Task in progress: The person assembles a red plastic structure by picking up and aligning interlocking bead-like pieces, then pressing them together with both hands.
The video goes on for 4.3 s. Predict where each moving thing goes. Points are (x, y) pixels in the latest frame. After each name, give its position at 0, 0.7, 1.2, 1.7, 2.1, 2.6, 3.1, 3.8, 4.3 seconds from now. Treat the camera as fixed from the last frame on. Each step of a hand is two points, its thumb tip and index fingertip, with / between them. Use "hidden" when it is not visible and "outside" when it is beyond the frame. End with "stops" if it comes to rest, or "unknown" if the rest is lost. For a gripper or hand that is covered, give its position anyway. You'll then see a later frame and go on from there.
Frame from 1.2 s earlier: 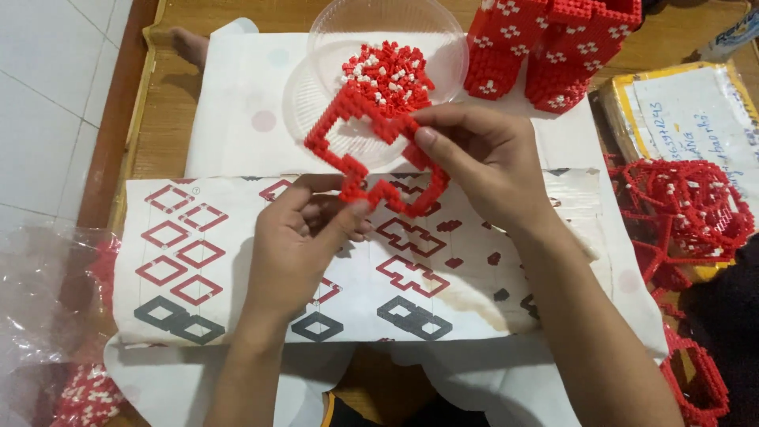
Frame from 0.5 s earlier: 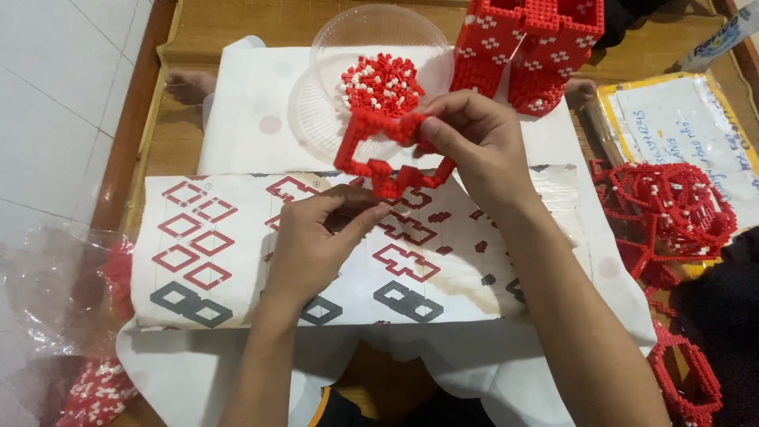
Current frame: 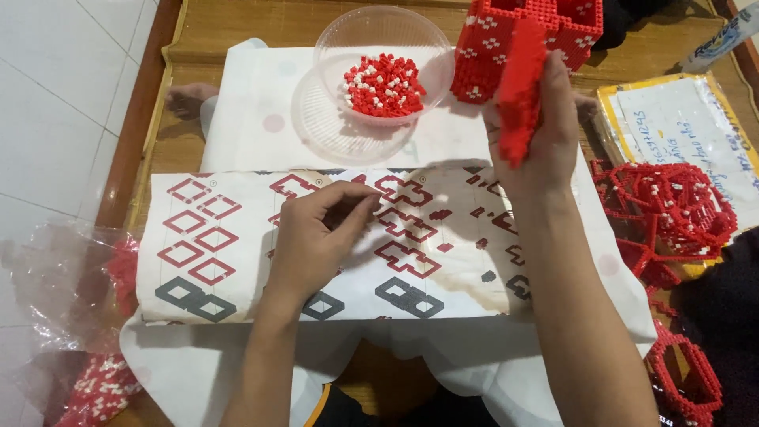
red cross-shaped brick frame: (522, 93) (398, 185) (392, 203) (399, 206) (395, 209) (398, 210) (402, 208) (362, 149) (283, 85)
red brick legs model with white flowers: (528, 45) (528, 45) (528, 45) (528, 45) (528, 45) (528, 45) (528, 45) (579, 52) (407, 151)
left hand: (372, 203)/(380, 197) (335, 180)/(349, 154) (345, 185)/(344, 164) (361, 234)/(361, 186) (361, 235)/(366, 191) (359, 231)/(366, 191) (364, 239)/(367, 189) (308, 195)/(313, 147) (250, 155)/(260, 115)
right hand: (555, 55)/(527, 62) (407, 139)/(395, 144) (395, 159)/(389, 151) (483, 82)/(470, 80) (389, 177)/(387, 166) (381, 192)/(393, 177) (616, 8)/outside (603, 69)/outside (436, 171)/(462, 68)

